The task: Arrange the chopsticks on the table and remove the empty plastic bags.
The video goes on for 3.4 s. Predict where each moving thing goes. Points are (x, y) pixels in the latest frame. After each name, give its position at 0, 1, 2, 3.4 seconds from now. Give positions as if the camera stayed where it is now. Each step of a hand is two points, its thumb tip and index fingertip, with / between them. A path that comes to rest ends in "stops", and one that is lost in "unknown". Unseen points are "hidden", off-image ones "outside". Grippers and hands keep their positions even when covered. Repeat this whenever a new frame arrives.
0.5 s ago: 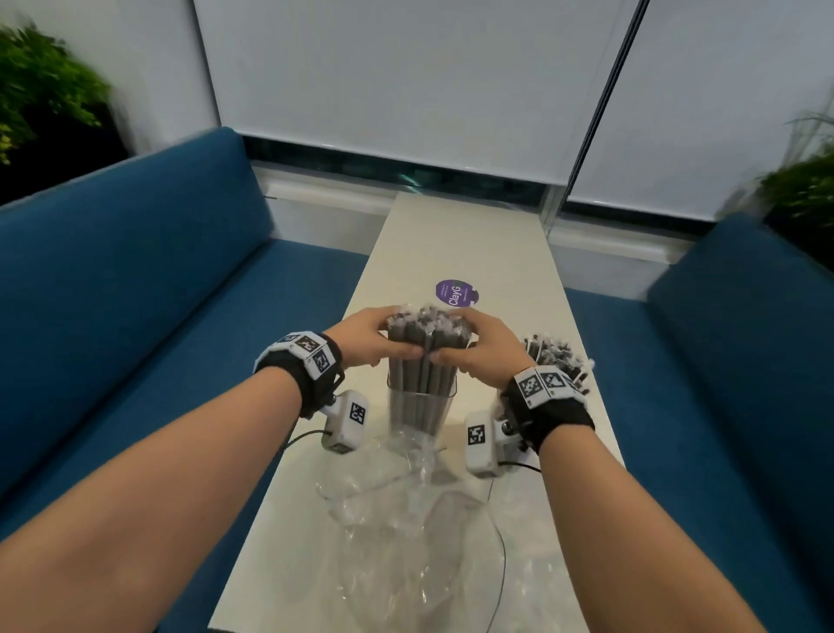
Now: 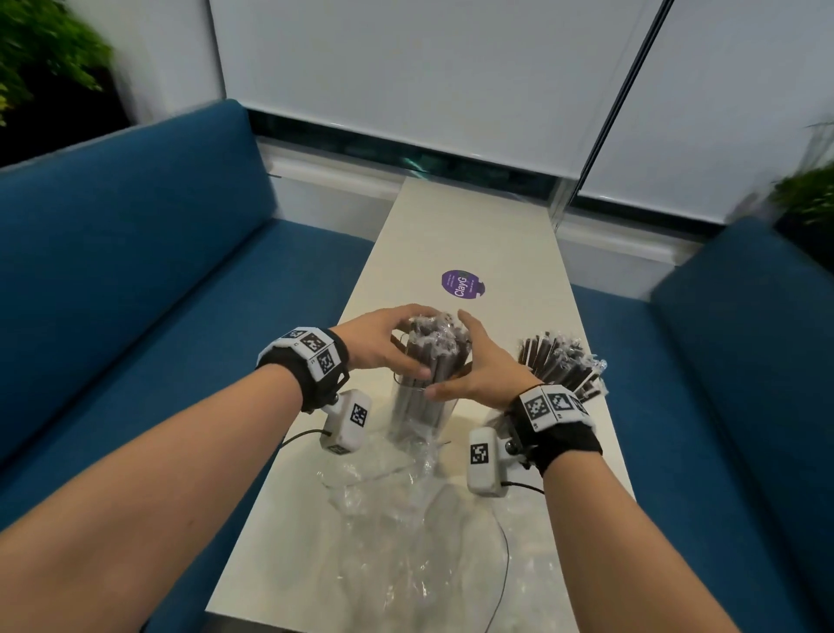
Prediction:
clear empty plastic bags: (407, 535) (407, 535) (502, 626) outside
left hand: (427, 376)/(438, 315) (394, 411)/(368, 359) outside/(514, 589) outside
right hand: (431, 391)/(460, 311) (516, 489)/(515, 460) (499, 628)/(517, 629) outside

